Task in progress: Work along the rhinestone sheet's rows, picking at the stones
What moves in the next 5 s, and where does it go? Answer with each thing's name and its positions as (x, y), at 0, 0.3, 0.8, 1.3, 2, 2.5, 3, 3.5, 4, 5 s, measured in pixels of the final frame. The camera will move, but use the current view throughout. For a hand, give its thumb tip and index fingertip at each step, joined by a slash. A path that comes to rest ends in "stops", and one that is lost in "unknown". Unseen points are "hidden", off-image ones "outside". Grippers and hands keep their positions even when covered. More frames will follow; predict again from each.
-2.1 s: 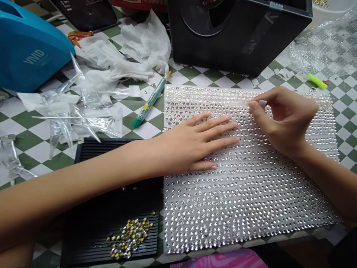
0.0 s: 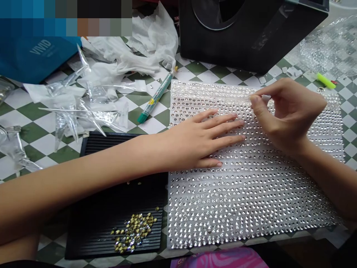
small clear plastic glue cone: (257, 97) (249, 101) (247, 98) (244, 99) (241, 97) (238, 96) (239, 96) (234, 97) (230, 95) (227, 93)
right hand: (252, 101)/(253, 107) (244, 103)/(245, 108) (242, 96)/(243, 103) (242, 101)/(242, 108) (238, 100)/(240, 106) (233, 96)/(236, 104) (234, 97)/(237, 105) (232, 98)/(234, 106) (227, 95)/(229, 106) (223, 94)/(225, 101)

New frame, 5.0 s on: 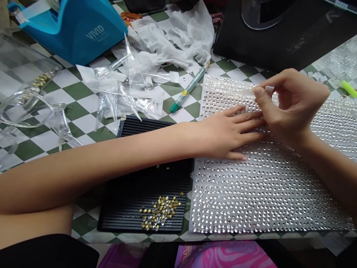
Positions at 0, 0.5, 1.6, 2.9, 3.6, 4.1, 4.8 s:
small clear plastic glue cone: (261, 90) (253, 89) (248, 86) (242, 83) (236, 88) (233, 90) (244, 89)
right hand: (256, 90)/(257, 98) (249, 91)/(250, 99) (244, 86)/(248, 96) (239, 85)/(244, 94) (234, 90)/(239, 100) (233, 93)/(238, 102) (240, 90)/(246, 99)

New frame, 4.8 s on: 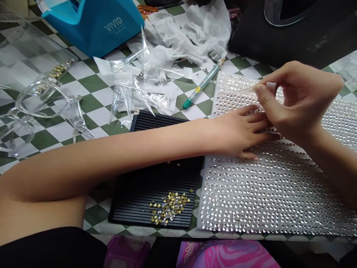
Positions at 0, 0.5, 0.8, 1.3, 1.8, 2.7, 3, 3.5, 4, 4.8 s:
small clear plastic glue cone: (261, 87) (260, 89) (265, 90) (272, 89) (275, 87) (274, 92) (272, 95) (273, 96) (304, 83) hidden
left hand: (252, 156)/(276, 135) (254, 156)/(275, 135) (252, 156)/(275, 135) (251, 157)/(276, 136) (252, 156)/(276, 135) (253, 158)/(277, 136) (253, 157)/(277, 136) (252, 158)/(276, 136) (263, 159)/(277, 139) unknown
right hand: (257, 88)/(262, 98) (257, 91)/(263, 100) (262, 90)/(266, 100) (267, 91)/(272, 99) (270, 87)/(272, 96) (268, 90)/(263, 91) (266, 94)/(262, 97) (265, 95)/(262, 99) (288, 83)/(289, 80) unknown

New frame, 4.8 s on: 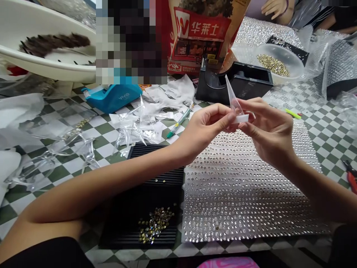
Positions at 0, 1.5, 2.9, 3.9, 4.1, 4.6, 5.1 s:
small clear plastic glue cone: (235, 103) (237, 116) (221, 125) (228, 123) (226, 123) (225, 126) (228, 125)
left hand: (254, 114)/(234, 123) (246, 122)/(232, 129) (233, 180)/(246, 162) stops
right hand: (233, 128)/(237, 104) (234, 127)/(235, 115) (219, 125)/(217, 128) (226, 124)/(224, 126) (226, 124)/(221, 124) (224, 125)/(221, 128) (227, 126)/(223, 127)

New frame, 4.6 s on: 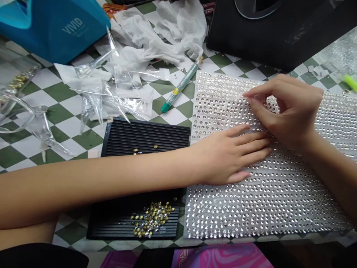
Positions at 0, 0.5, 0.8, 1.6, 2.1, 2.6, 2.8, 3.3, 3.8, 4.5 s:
small clear plastic glue cone: (254, 97) (259, 97) (266, 95) (269, 97) (273, 98) (278, 98) (277, 100) (279, 100) (284, 100) (288, 100)
right hand: (252, 96)/(246, 101) (256, 98)/(250, 100) (259, 97)/(256, 100) (263, 96)/(262, 101) (267, 95)/(263, 101) (271, 98)/(269, 102) (271, 98)/(269, 103) (274, 98)/(271, 103) (275, 99)/(273, 104) (279, 99)/(275, 102)

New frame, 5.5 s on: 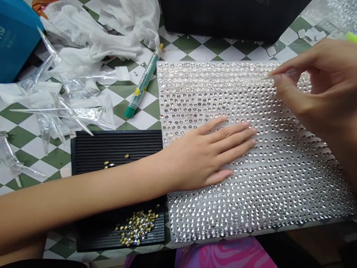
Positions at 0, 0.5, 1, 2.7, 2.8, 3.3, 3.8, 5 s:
small clear plastic glue cone: (282, 75) (274, 82) (282, 82) (301, 78) (300, 79) (305, 77) (312, 76) (308, 78)
right hand: (267, 78)/(264, 80) (264, 82)/(261, 85) (270, 82)/(269, 87) (283, 81)/(282, 83) (285, 80)/(282, 83) (286, 78)/(288, 84) (297, 72)/(295, 80) (294, 79)/(296, 86)

